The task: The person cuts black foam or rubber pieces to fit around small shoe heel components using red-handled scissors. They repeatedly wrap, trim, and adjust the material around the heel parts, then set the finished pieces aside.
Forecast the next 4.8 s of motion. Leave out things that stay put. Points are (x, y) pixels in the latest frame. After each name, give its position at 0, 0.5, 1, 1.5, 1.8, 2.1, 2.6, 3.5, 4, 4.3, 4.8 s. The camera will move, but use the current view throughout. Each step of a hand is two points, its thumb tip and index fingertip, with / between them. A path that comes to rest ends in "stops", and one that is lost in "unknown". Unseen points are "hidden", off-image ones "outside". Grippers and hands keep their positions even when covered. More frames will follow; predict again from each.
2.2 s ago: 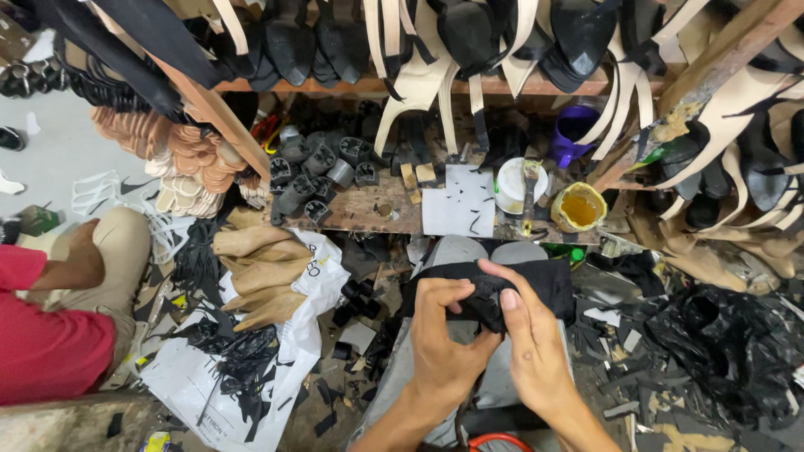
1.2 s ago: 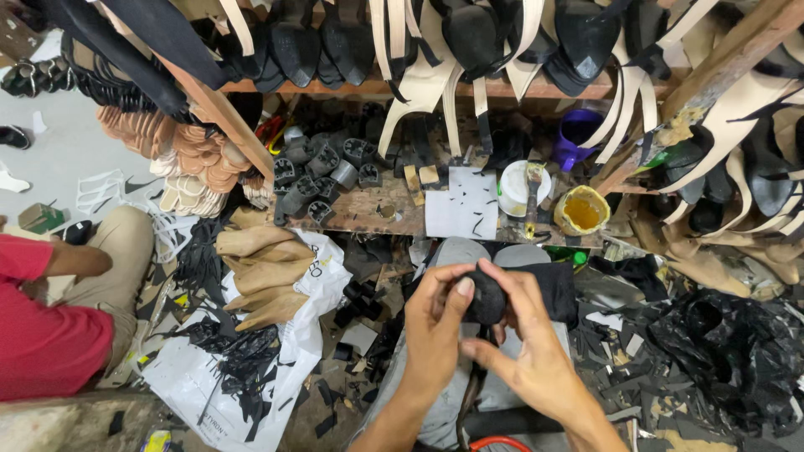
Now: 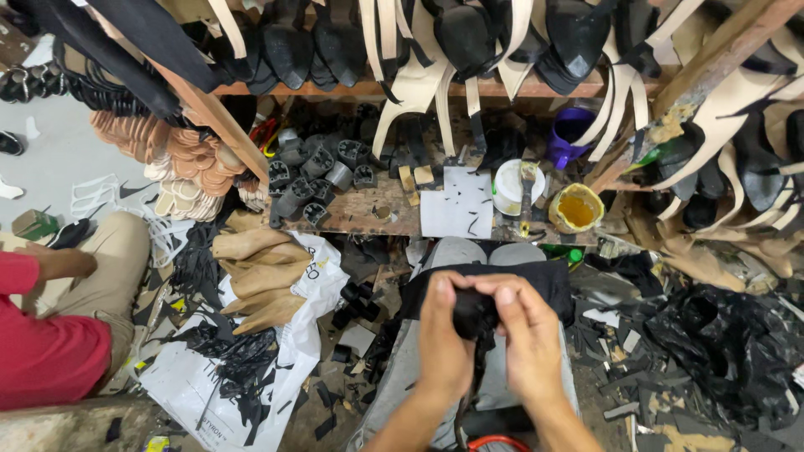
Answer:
black fabric-covered heel block: (474, 313) (472, 315) (489, 286) (335, 329) (316, 323) hidden hidden hidden hidden hidden hidden
black fabric strip: (538, 282) (538, 282) (538, 282) (538, 282) (538, 282) (538, 282) (538, 282) (432, 291) (483, 287) (493, 294) (523, 301)
left hand: (436, 279)/(463, 287) (440, 273)/(478, 268) (496, 309)/(487, 264) (347, 314)/(345, 327) (318, 306)/(316, 311) (348, 324)/(349, 325) (382, 312)/(392, 304) (301, 298)/(311, 272) (427, 285)/(430, 275) (450, 307)/(449, 273) (340, 230)/(320, 215)
right hand: (499, 291)/(481, 288) (491, 300)/(473, 294) (509, 288)/(509, 265) (515, 301)/(504, 290) (522, 300)/(512, 289) (517, 321)/(507, 310) (497, 376)/(488, 373) (612, 299)/(610, 283) (563, 335)/(563, 327) (495, 317)/(444, 301) (543, 293)/(538, 275)

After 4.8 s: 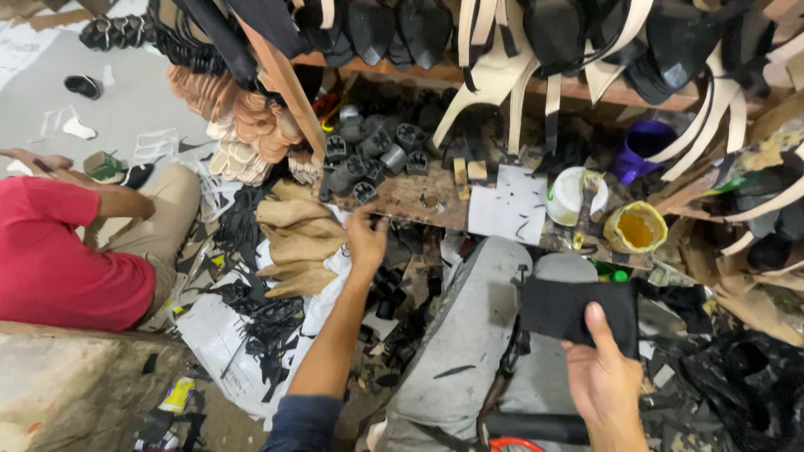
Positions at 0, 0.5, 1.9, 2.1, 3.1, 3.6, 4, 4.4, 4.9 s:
black fabric strip: (575, 314) (590, 331) (571, 312) (569, 311) (577, 315) (584, 320) (598, 308) (594, 293) (594, 298)
gray plastic heel block: (364, 192) (364, 195) (372, 223) (371, 223) (377, 220) (391, 239) (425, 257) (498, 281) (503, 283)
left hand: (389, 214)/(372, 196) (376, 187)/(348, 174) (377, 234)/(371, 203) (376, 235)/(371, 202) (391, 223)/(378, 206) (410, 243)/(394, 229) (411, 246)/(415, 241) (482, 283)/(484, 247) (503, 302)/(502, 257)
right hand: (592, 310)/(588, 291) (593, 334)/(604, 305) (578, 316)/(586, 298) (575, 313)/(580, 297) (579, 319)/(587, 303) (584, 323)/(589, 302) (591, 313)/(612, 282) (567, 300)/(582, 278) (565, 299)/(584, 278)

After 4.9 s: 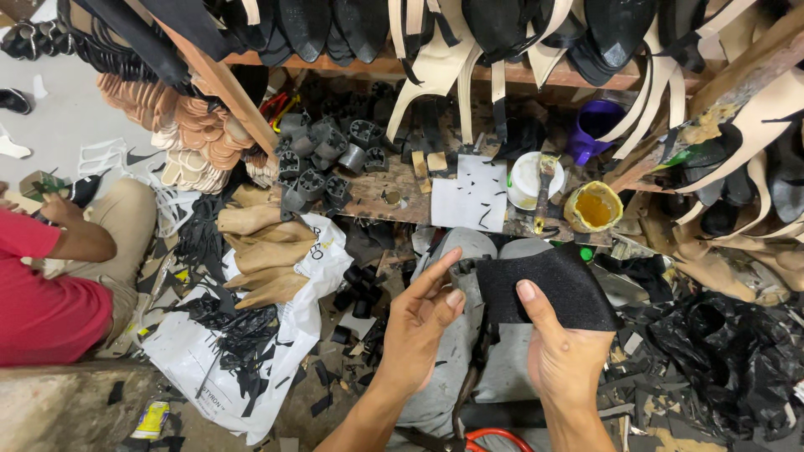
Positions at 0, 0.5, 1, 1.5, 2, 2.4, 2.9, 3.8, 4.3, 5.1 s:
black fabric strip: (544, 290) (541, 289) (536, 297) (523, 310) (544, 303) (547, 306) (549, 305) (563, 327) (575, 319) (553, 320)
gray plastic heel block: (465, 276) (464, 276) (466, 280) (464, 294) (484, 294) (489, 291) (498, 305) (493, 304) (512, 299) (488, 304)
left hand: (462, 298)/(459, 252) (465, 299)/(460, 253) (477, 298)/(463, 254) (459, 292)/(461, 256) (477, 309)/(474, 258) (509, 321)/(493, 260) (500, 318)/(502, 274) (521, 344)/(503, 275) (522, 339)/(493, 257) (510, 329)/(495, 260)
right hand: (522, 289)/(540, 267) (516, 290)/(538, 267) (509, 294)/(516, 280) (487, 312)/(494, 293) (520, 294)/(527, 288) (515, 299)/(520, 297) (545, 293)/(553, 280) (541, 319)/(554, 307) (553, 312)/(578, 297) (518, 317)/(521, 309)

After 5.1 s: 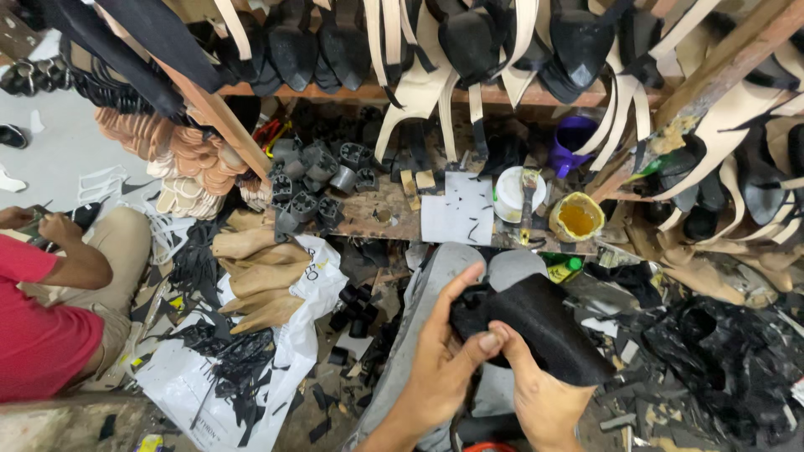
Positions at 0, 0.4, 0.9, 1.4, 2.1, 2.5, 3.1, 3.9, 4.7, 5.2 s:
black fabric strip: (538, 326) (541, 342) (532, 331) (523, 329) (489, 281) (463, 264) (500, 292) (501, 260) (463, 259) (464, 270)
gray plastic heel block: (475, 314) (484, 323) (484, 321) (471, 318) (448, 281) (444, 264) (462, 290) (461, 260) (441, 260) (442, 272)
red-handled scissors: (484, 447) (484, 447) (484, 447) (484, 447) (484, 447) (523, 401) (595, 316) (575, 322) (496, 356) (494, 347)
left hand: (496, 337)/(479, 271) (501, 343)/(465, 264) (482, 326)/(461, 267) (481, 310)/(476, 274) (455, 285)/(444, 242) (426, 252)/(440, 224) (473, 305)/(460, 248) (468, 258)/(463, 222) (445, 263)/(427, 215) (451, 278)/(434, 226)
right hand: (505, 326)/(508, 318) (521, 333)/(528, 319) (514, 325)/(529, 314) (498, 319)/(511, 311) (499, 335)/(494, 335) (479, 431)/(473, 441) (533, 306)/(558, 305) (542, 336)/(539, 344) (481, 375)/(481, 361) (474, 373)/(490, 349)

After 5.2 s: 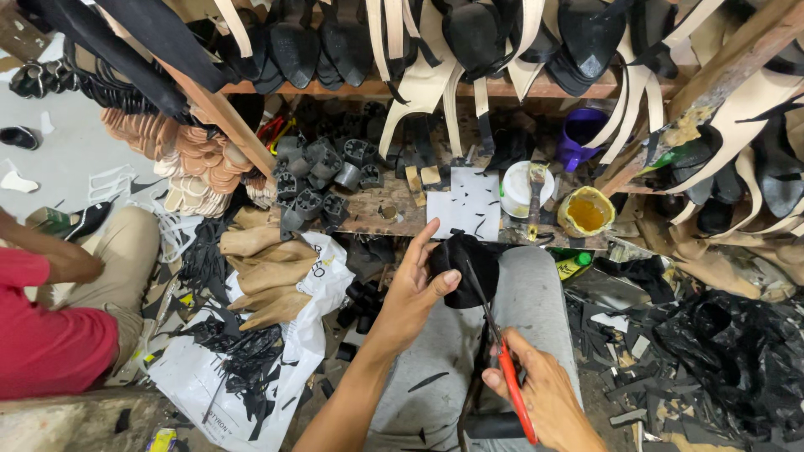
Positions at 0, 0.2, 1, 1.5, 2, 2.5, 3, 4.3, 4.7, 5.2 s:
black fabric strip: (470, 269) (469, 270) (476, 278) (477, 277) (475, 290) stops
gray plastic heel block: (448, 269) (446, 270) (454, 285) (459, 287) (443, 278) (455, 283) (433, 266) (433, 257) stops
red-handled scissors: (501, 345) (502, 348) (497, 340) (503, 331) (553, 322) (550, 317) (491, 351) (476, 354) stops
left hand: (458, 275)/(439, 222) (453, 273)/(436, 222) (461, 293)/(444, 238) (457, 299)/(450, 250) (443, 305)/(424, 238) (458, 315)/(440, 249) (428, 265)/(408, 217) (430, 261)/(405, 212) (429, 260)/(406, 211) (435, 267)/(413, 215)
right hand: (482, 370)/(498, 346) (489, 371)/(510, 375) (481, 362)/(508, 372) (494, 350)/(500, 364) (515, 342)/(525, 340) (485, 345)/(519, 324) (499, 374)/(478, 362) (459, 387)/(477, 326) (467, 378)/(488, 373) (460, 375)/(481, 350)

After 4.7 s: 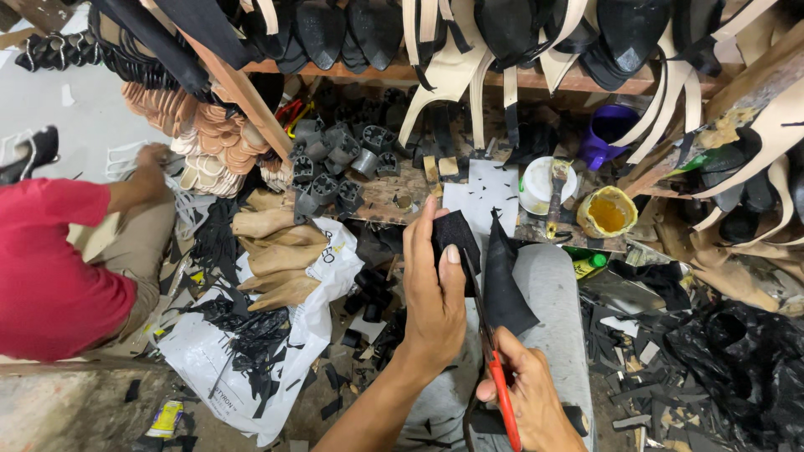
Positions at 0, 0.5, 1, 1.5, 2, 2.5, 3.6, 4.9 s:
gray plastic heel block: (454, 249) (459, 252) (459, 255) (465, 262) (440, 251) (475, 265) (515, 294) (509, 306)
red-handled scissors: (491, 348) (495, 347) (496, 333) (497, 325) (491, 391) outside stops
left hand: (450, 251)/(429, 200) (455, 259)/(436, 204) (459, 261)/(437, 210) (471, 271)/(450, 219) (422, 250)/(422, 208) (481, 299)/(435, 257) (496, 311)/(472, 312) (497, 311)/(499, 290)
right hand: (478, 372)/(498, 369) (472, 369)/(493, 346) (479, 351)/(503, 355) (482, 340)/(502, 345) (482, 408)/(494, 405) (518, 358)/(538, 312) (531, 321)/(539, 311) (518, 307)/(519, 279)

